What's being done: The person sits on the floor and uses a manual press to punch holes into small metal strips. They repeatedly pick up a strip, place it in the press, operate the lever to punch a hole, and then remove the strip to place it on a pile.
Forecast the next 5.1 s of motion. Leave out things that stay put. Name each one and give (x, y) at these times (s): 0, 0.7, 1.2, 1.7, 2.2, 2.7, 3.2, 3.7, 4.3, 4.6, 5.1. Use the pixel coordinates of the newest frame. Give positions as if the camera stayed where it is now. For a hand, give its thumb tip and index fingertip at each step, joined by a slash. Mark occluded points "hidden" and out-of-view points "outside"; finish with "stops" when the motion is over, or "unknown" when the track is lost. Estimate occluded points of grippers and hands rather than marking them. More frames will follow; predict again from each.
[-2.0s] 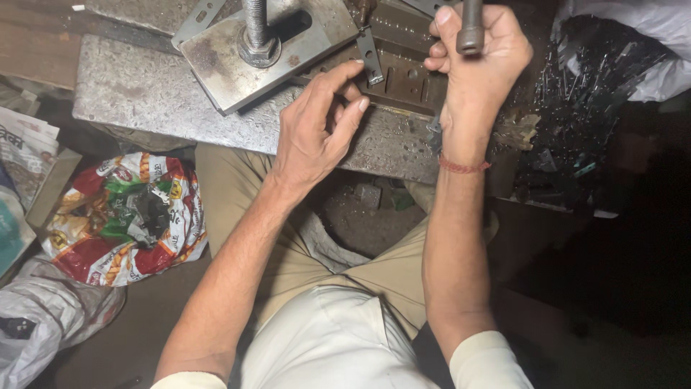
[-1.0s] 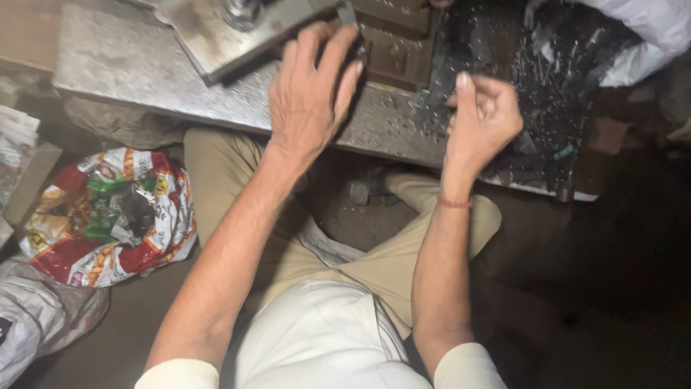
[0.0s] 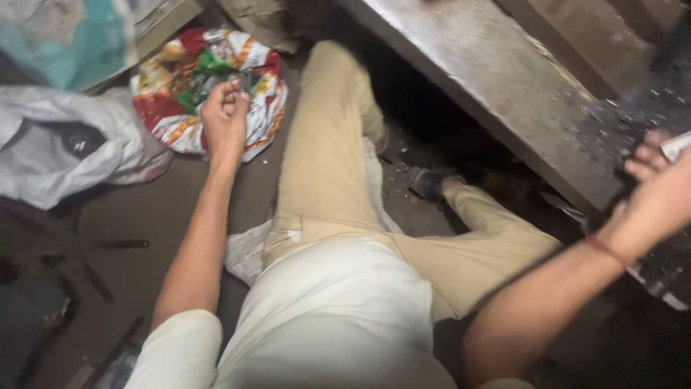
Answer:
small perforated metal strip: hidden hidden hidden outside outside outside outside (483, 31) (442, 67) (235, 63) hidden
small perforated metal strip: (677, 146) (437, 131) outside outside outside outside outside hidden hidden hidden hidden
left hand: (244, 97)/(239, 83) (447, 127)/(461, 102) (520, 20)/outside (519, 1)/outside (520, 10)/outside (517, 1)/outside outside (522, 9)/outside (429, 76)/(426, 41) (238, 78)/(222, 55) (197, 75)/(140, 50)
right hand: (677, 126)/(679, 129) (439, 157)/(457, 144) (647, 33)/(671, 12) (636, 10)/outside (591, 24)/(613, 14) outside outside (606, 52)/(648, 57) (560, 138)/(587, 122) (570, 141)/(597, 125) (589, 141)/(598, 132)

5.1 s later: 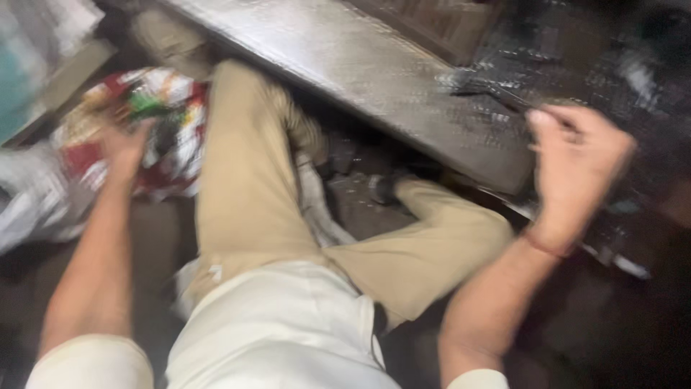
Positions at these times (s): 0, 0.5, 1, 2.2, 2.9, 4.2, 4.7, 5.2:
small perforated metal strip: hidden hidden hidden outside hidden hidden hidden (385, 62)
small perforated metal strip: (516, 103) (459, 152) (498, 98) outside outside outside hidden hidden
left hand: (161, 107)/(104, 91) (438, 147)/(442, 112) (453, 73)/(457, 35) (399, 1)/outside (406, 7)/outside outside (396, 58)/(403, 20) (372, 111)/(379, 91)
right hand: (538, 123)/(546, 112) (466, 171)/(467, 166) (490, 132)/(507, 108) outside (443, 31)/(449, 13) outside (539, 103)/(546, 108) (516, 98)/(540, 77)

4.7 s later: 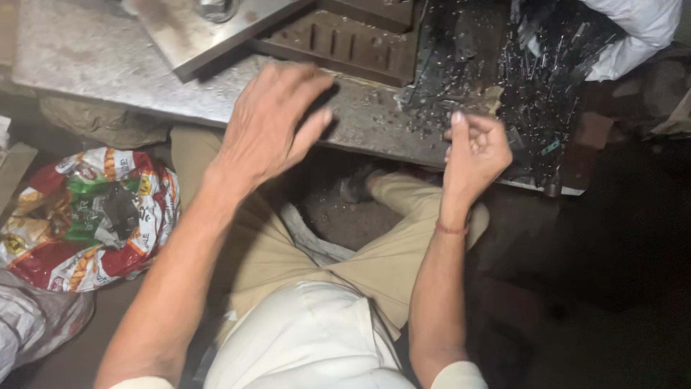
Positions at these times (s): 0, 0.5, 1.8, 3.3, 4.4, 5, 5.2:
small perforated metal strip: hidden (449, 110) (446, 79) (422, 106) outside (346, 62) (342, 54)
left hand: (328, 115)/(326, 83) (320, 159)/(321, 143) (219, 184)/(219, 169) (413, 110)/(423, 88) (292, 49)/(278, 13) (320, 66)/(321, 47) (326, 67)/(310, 14)
right hand: (458, 113)/(464, 115) (438, 112)/(452, 91) (484, 73)/(478, 80) (438, 118)/(436, 111) outside (363, 73)/(368, 55) (385, 58)/(394, 45)

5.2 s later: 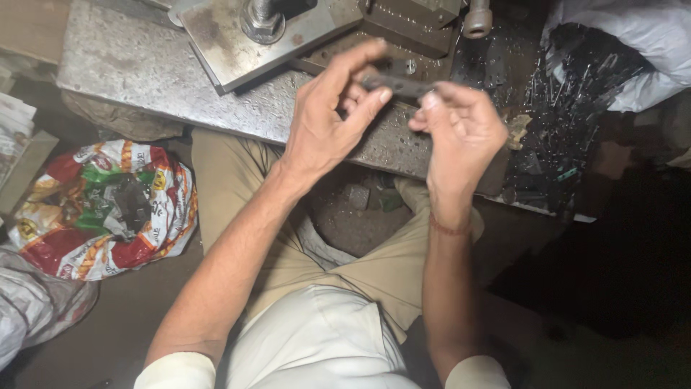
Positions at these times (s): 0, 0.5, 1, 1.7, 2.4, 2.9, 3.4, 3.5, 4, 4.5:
small perforated metal strip: (398, 66) (398, 66) (398, 66) (396, 70) (141, 201) hidden hidden hidden hidden hidden
small perforated metal strip: (397, 86) outside hidden hidden hidden hidden hidden hidden hidden (400, 48)
small perforated metal strip: hidden hidden hidden hidden hidden (482, 170) (398, 198) (407, 187) (504, 22) (503, 45)
left hand: (384, 99)/(377, 50) (366, 89)/(356, 37) (366, 86)/(356, 39) (367, 100)/(385, 73) (133, 215)/(128, 206) (183, 196)/(166, 181) (389, 200)/(393, 190) (401, 188)/(403, 180) (402, 95)/(404, 61) (390, 84)/(390, 54)
right hand: (434, 91)/(444, 80) outside/(462, 5) outside (466, 141)/(474, 144) (469, 123)/(490, 99) (490, 171)/(506, 164) (399, 218)/(409, 196) (408, 206)/(412, 190) (491, 49)/(509, 23) (486, 40)/(492, 13)

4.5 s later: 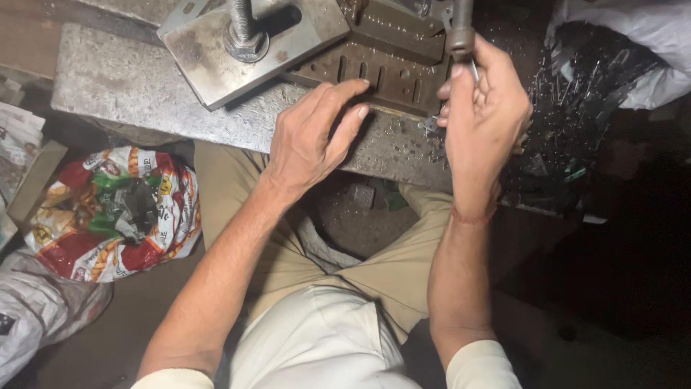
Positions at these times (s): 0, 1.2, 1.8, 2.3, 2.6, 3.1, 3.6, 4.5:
small perforated metal strip: (441, 13) (441, 13) (441, 13) (441, 13) (380, 82) (382, 110) (322, 212) hidden
small perforated metal strip: (474, 70) (390, 115) (411, 6) (396, 10) hidden hidden hidden hidden
small perforated metal strip: hidden hidden hidden hidden hidden hidden (435, 150) (358, 214)
left hand: (363, 111)/(359, 84) (368, 118)/(370, 95) (363, 113)/(357, 80) (357, 113)/(351, 82) (361, 111)/(369, 74) (355, 124)/(377, 106) (298, 209)/(304, 199) (354, 225)/(358, 198)
right hand: (457, 65)/(461, 39) (409, 119)/(419, 103) (440, 13)/(447, 26) (413, 9)/(422, 22) (430, 70)/(443, 76) (465, 157)/(470, 155) (434, 160)/(441, 145) (369, 233)/(377, 218)

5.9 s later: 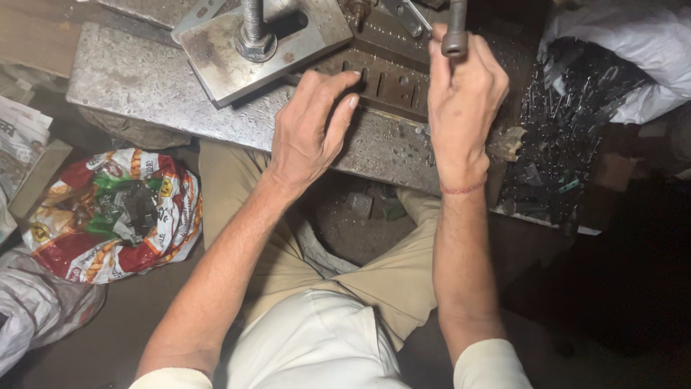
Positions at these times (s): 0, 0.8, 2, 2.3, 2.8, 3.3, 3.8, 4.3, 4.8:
small perforated metal strip: (404, 17) hidden (345, 57) (382, 106) (273, 192) hidden hidden hidden hidden
small perforated metal strip: (419, 17) (423, 42) hidden hidden hidden hidden hidden hidden hidden
small perforated metal strip: hidden hidden hidden hidden hidden (505, 142) (372, 207) (416, 162) (503, 12)
left hand: (355, 99)/(352, 75) (368, 108)/(360, 70) (364, 106)/(368, 66) (362, 124)/(380, 103) (259, 201)/(259, 191) (120, 208)/(81, 197) (374, 222)/(374, 191) (408, 164)/(415, 132) (373, 97)/(373, 71)
right hand: (440, 46)/(440, 37) (450, 66)/(464, 63) (443, 89)/(450, 96) (487, 157)/(490, 158) (448, 140)/(465, 140) (500, 143)/(506, 145) (383, 214)/(394, 215) (425, 179)/(429, 170) (477, 31)/(481, 21)

